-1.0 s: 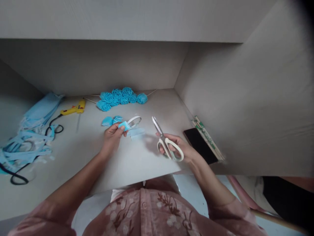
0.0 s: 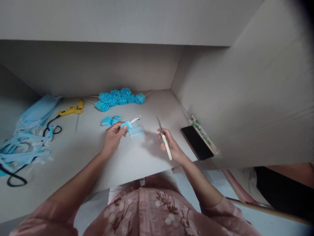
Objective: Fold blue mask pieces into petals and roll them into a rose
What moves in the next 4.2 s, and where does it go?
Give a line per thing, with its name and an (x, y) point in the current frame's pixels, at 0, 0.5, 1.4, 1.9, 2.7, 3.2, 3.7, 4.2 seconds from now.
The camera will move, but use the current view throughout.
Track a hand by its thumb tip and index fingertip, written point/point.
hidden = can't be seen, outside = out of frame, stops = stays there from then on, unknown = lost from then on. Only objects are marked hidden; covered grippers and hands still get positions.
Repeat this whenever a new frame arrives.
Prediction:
thin white tape roll: (134, 121) (137, 128) (135, 125) (139, 127) (137, 127) (145, 128) (159, 118) (158, 117)
white-handled scissors: (163, 137) (152, 131) (156, 133) (153, 134) (167, 130) (171, 147) (169, 149) (167, 145)
folded blue mask petal: (126, 125) (132, 131) (129, 128) (132, 133) (130, 130) (140, 130) (154, 118) (143, 130)
left hand: (128, 126)/(126, 130) (133, 132)/(133, 134) (130, 129)/(129, 133) (134, 133)/(133, 136) (130, 129)/(129, 134) (140, 130)/(139, 132) (154, 119)/(153, 120) (145, 130)/(141, 133)
right hand: (157, 143)/(158, 131) (148, 136)/(151, 126) (152, 137)/(154, 127) (149, 139)/(151, 131) (161, 132)/(161, 125) (171, 150)/(169, 143) (167, 144)/(165, 140) (162, 138)/(159, 138)

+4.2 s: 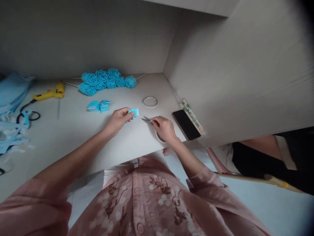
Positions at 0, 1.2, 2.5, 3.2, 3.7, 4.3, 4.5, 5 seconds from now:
folded blue mask petal: (134, 113) (133, 121) (134, 121) (133, 119) (135, 123) (138, 121) (137, 121) (133, 116)
left hand: (136, 113)/(133, 117) (136, 121)/(133, 123) (136, 121)/(134, 124) (135, 119)/(133, 122) (136, 121)/(134, 125) (138, 123)/(134, 127) (138, 122)/(136, 126) (135, 118)/(134, 124)
right hand: (154, 121)/(151, 122) (140, 119)/(136, 120) (139, 121)/(136, 122) (139, 125)/(133, 121) (138, 123)/(133, 115) (139, 122)/(136, 113) (140, 118)/(137, 112) (154, 123)/(151, 122)

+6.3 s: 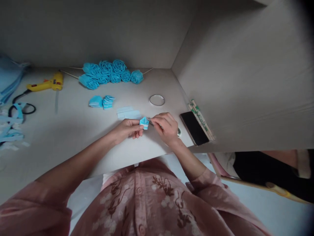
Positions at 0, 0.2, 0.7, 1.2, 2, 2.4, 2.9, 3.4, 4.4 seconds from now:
folded blue mask petal: (144, 123) (144, 124) (144, 124) (143, 125) (145, 123) (143, 123) (143, 119) (143, 118) (128, 96)
left hand: (147, 127)/(142, 132) (147, 128)/(142, 133) (147, 129)/(143, 133) (146, 129)/(142, 133) (146, 127)/(141, 133) (145, 128)/(138, 131) (143, 123)/(138, 127) (142, 122)/(137, 124) (125, 101)/(123, 103)
right hand: (154, 121)/(150, 122) (153, 122)/(150, 121) (152, 124)/(147, 123) (150, 125)/(146, 125) (147, 125)/(145, 114) (146, 120)/(143, 112) (149, 112)/(145, 109) (146, 112)/(143, 109) (142, 106)/(140, 91)

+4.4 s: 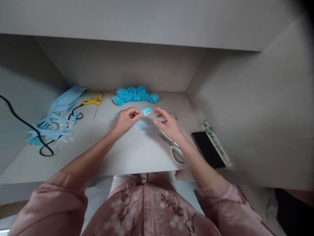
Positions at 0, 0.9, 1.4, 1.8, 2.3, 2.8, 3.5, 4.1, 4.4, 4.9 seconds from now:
folded blue mask petal: (146, 112) (137, 114) (136, 118) (136, 118) (136, 118) (136, 118) (136, 118) (137, 112) (128, 116) (125, 118)
thick stack of blue petals: (129, 116) (129, 116) (129, 116) (129, 116) (126, 119) (124, 119) stops
left hand: (143, 115)/(141, 117) (121, 117)/(123, 116) (121, 116)/(123, 115) (121, 117)/(123, 114) (128, 123)/(127, 115) (125, 121)/(126, 115) (127, 125)/(126, 115) (125, 123)/(126, 115) (121, 116)/(123, 109) (119, 115)/(120, 108)
right hand: (155, 121)/(155, 109) (142, 115)/(139, 115) (141, 113)/(136, 110) (130, 116)/(129, 110) (132, 119)/(126, 114) (129, 120)/(123, 114) (143, 113)/(140, 111) (139, 113)/(138, 112) (130, 115)/(125, 111) (127, 117)/(123, 111)

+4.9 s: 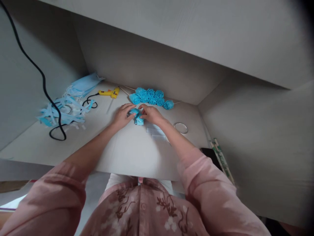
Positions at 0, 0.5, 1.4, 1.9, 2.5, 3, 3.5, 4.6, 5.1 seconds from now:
thin white tape roll: (181, 128) (181, 128) (181, 128) (181, 128) (181, 128) (174, 125) (174, 121) (162, 119) (159, 119)
white-handled scissors: (179, 155) (179, 155) (179, 155) (184, 157) (186, 157) (190, 162) (190, 162) (182, 154) (189, 146)
left hand: (135, 113)/(137, 106) (136, 115)/(137, 116) (139, 121)/(140, 121) (138, 122)/(139, 121) (138, 120)/(139, 119) (143, 117)/(144, 114) (169, 131)/(172, 128) (161, 122)/(162, 121) (157, 123)/(159, 120)
right hand: (141, 117)/(138, 110) (149, 120)/(148, 120) (160, 123)/(155, 120) (185, 161)/(180, 153) (186, 146)/(182, 139) (176, 126)/(175, 128) (179, 123)/(180, 124) (184, 161)/(182, 152) (188, 146)/(178, 136)

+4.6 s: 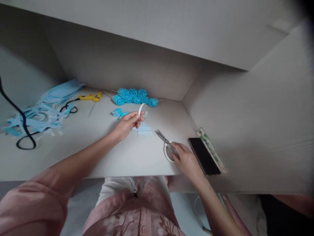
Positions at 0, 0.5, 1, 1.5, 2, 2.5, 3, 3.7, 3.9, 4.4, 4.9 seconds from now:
thin white tape roll: (143, 112) (140, 113) (141, 114) (137, 110) (136, 111) (138, 112) (142, 115) (136, 110) (137, 111) (145, 117) (145, 117)
white-handled scissors: (168, 144) (165, 129) (151, 115) (151, 118) (150, 120) (147, 124) stops
left hand: (142, 115)/(145, 115) (138, 117)/(142, 114) (137, 114)/(139, 116) (135, 114)/(138, 112) (133, 111)/(135, 114) (132, 108)/(137, 118) (135, 112)/(141, 123) (132, 113)/(137, 111) (132, 111)/(138, 114) (140, 120)/(144, 125) (140, 123)/(143, 125)
right hand: (173, 153)/(170, 145) (170, 134)/(162, 127) (164, 114)/(148, 119) (161, 119)/(146, 125) (159, 119)/(145, 126) (155, 124)/(141, 131) stops

